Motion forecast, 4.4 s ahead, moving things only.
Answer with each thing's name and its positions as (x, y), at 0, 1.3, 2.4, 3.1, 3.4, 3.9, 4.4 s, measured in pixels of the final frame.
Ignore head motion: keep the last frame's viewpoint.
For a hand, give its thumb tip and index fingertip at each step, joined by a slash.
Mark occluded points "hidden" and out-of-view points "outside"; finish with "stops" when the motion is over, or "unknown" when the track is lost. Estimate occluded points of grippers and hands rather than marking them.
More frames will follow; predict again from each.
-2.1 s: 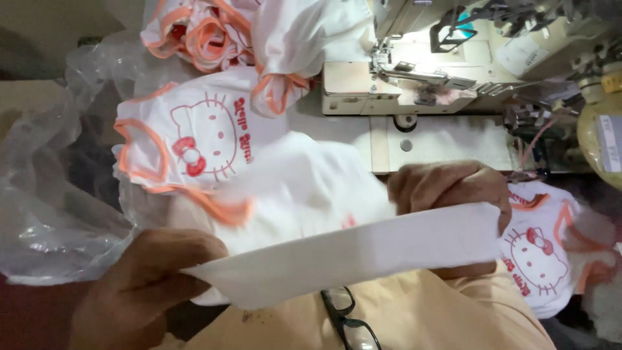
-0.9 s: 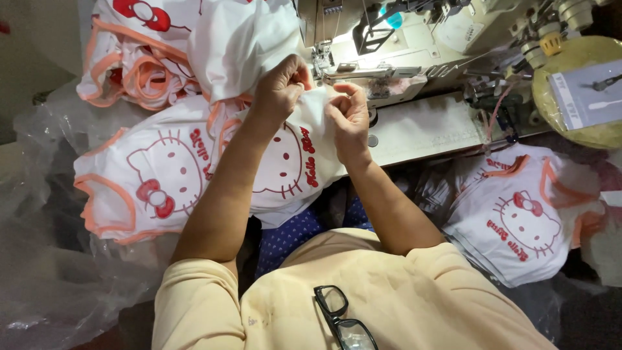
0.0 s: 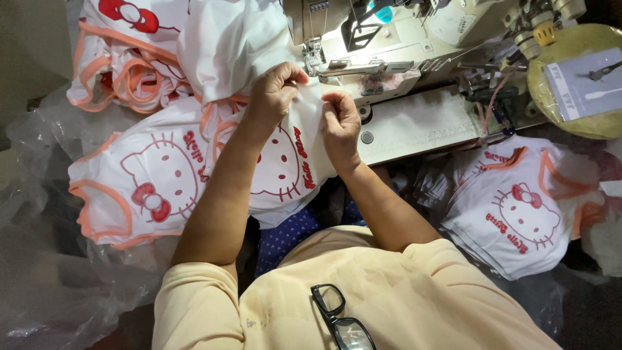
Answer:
white Hello Kitty shirt with orange trim: (284, 160) (266, 157) (268, 110) (267, 105) (277, 114) (279, 119) (279, 114)
left hand: (292, 94)/(305, 85) (328, 109)/(314, 72) (223, 105)/(234, 97) (293, 197)/(295, 179) (274, 177)/(283, 167) (275, 184)/(270, 173) (267, 179)/(272, 168)
right hand: (328, 106)/(324, 101) (325, 112)/(319, 124) (327, 109)/(323, 120) (328, 120)/(325, 116) (337, 134)/(344, 117) (329, 138)/(338, 126) (333, 136)/(330, 143)

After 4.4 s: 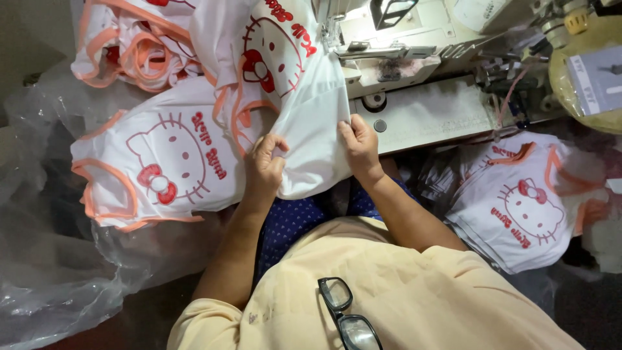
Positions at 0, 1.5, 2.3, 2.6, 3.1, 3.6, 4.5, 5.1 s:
white Hello Kitty shirt with orange trim: (294, 95) (275, 42) (259, 53) (216, 51) (205, 24) stops
white Hello Kitty shirt with orange trim: (165, 158) (165, 158) (165, 158) (165, 158) (136, 184) (131, 199) (261, 187) (303, 160)
left hand: (278, 163)/(284, 151) (339, 95)/(339, 72) (231, 70)/(233, 52) (185, 90)/(178, 66) (251, 189)/(248, 189) (240, 180)/(233, 181) (200, 124)/(206, 115) (319, 77)/(327, 67)
right hand: (346, 121)/(342, 128) (340, 84)/(341, 101) (343, 104)/(343, 116) (336, 113)/(336, 118) (246, 159)/(235, 160) (243, 174)/(226, 164) (333, 90)/(335, 96) (341, 93)/(348, 82)

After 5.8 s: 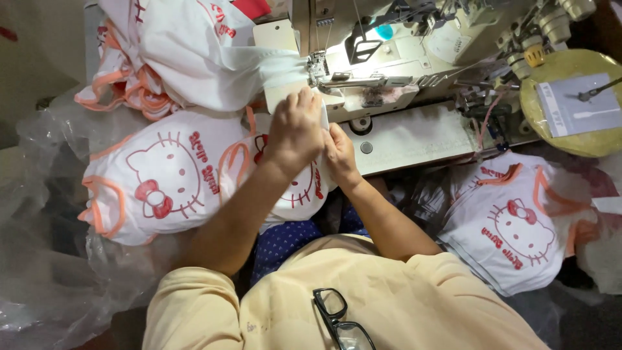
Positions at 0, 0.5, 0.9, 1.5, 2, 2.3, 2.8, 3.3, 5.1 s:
white Hello Kitty shirt with orange trim: (292, 170) (282, 155) (287, 149) (283, 118) (287, 115) (288, 119) (285, 113) (279, 96) (229, 85)
left hand: (315, 115)/(315, 105) (329, 113)/(315, 85) (309, 109)/(302, 82) (282, 64)/(270, 36) (284, 187)/(292, 178) (288, 180)/(300, 165) (281, 142)/(289, 126) (258, 91)/(267, 82) (199, 91)/(199, 87)
right hand: (325, 128)/(321, 137) (331, 109)/(323, 124) (329, 118)/(324, 128) (325, 118)/(329, 133) (329, 117)/(326, 128) (329, 117)/(326, 127) (330, 117)/(327, 126) (326, 116)/(331, 132) (312, 148)/(312, 151)

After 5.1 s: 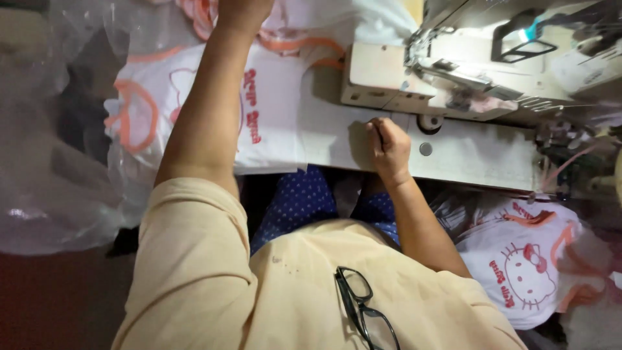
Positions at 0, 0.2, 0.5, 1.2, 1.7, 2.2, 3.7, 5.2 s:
white Hello Kitty shirt with orange trim: (321, 21) outside stops
white Hello Kitty shirt with orange trim: (233, 112) (233, 112) (205, 122) (301, 247) (348, 157) (370, 149) (352, 131) (375, 130)
left hand: (266, 16)/(268, 10) (284, 117)/(282, 109) (281, 161)/(275, 159) (186, 203)/(188, 186) (341, 83)/(358, 54) (409, 67)/(410, 70) (409, 110)/(414, 67) (296, 158)/(306, 140)
right hand: (371, 123)/(370, 127) (367, 125)/(365, 127) (299, 135)/(283, 125) (406, 195)/(387, 158) (406, 92)/(401, 92) (407, 78)/(401, 84) (411, 113)/(397, 118) (414, 120)/(411, 114)

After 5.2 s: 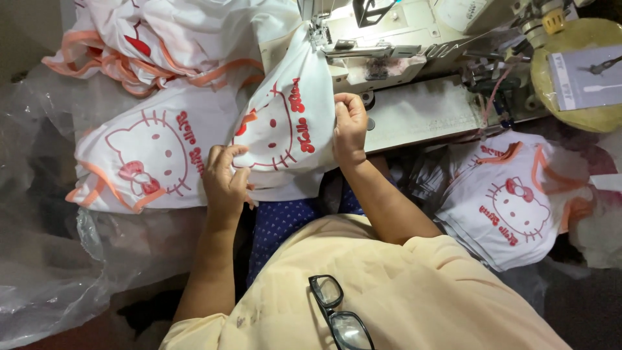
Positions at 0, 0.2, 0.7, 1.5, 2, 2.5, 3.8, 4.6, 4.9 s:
white Hello Kitty shirt with orange trim: (284, 122) (278, 121) (271, 100) (278, 91) (280, 92) (281, 85) (285, 94) (262, 57) (249, 49)
left hand: (244, 173)/(247, 153) (243, 168)/(245, 149) (243, 145)/(241, 121) (269, 169)/(279, 159) (270, 155)/(283, 141) (267, 136)/(280, 115) (256, 174)/(267, 163) (325, 100)/(327, 76) (315, 78)/(321, 59)
right hand: (339, 103)/(333, 99) (329, 104)/(323, 113) (330, 100)/(325, 109) (329, 92)/(323, 102) (329, 88)/(325, 99) (328, 87)/(325, 98) (343, 112)/(334, 115) (327, 83)/(332, 103) (327, 87)/(332, 107)

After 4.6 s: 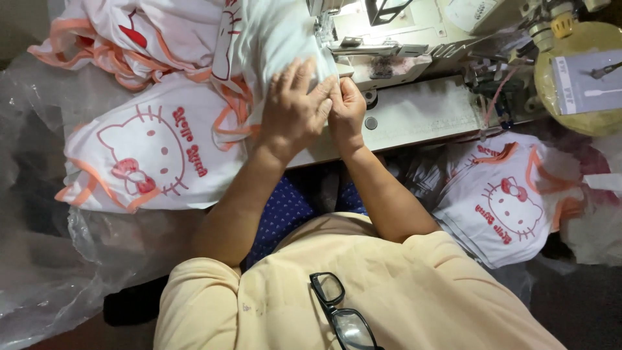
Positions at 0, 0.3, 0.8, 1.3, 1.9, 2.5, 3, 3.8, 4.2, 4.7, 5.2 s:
white Hello Kitty shirt with orange trim: (272, 53) (259, 45) (254, 17) (192, 66) stops
white Hello Kitty shirt with orange trim: (148, 148) (148, 148) (148, 148) (148, 148) (148, 148) (115, 170) (107, 169) hidden (258, 153) (281, 130) (293, 131)
left hand: (331, 98)/(334, 74) (320, 75)/(327, 56) (187, 27)/(190, 9) (187, 107)/(172, 70) (189, 126)/(183, 101) (232, 184)/(231, 181) (228, 183)/(227, 182) (211, 312)/(226, 303) (259, 81)/(259, 53) (295, 64)/(309, 51) (299, 63)/(320, 52)
right hand: (332, 81)/(336, 101) (332, 85)/(336, 106) (332, 115)/(331, 122) (326, 110)/(327, 113) (327, 115)/(325, 113) (241, 147)/(224, 149) (244, 155)/(218, 158) (454, 201)/(451, 199) (314, 68)/(316, 66) (327, 82)/(325, 77) (327, 87)/(333, 80)

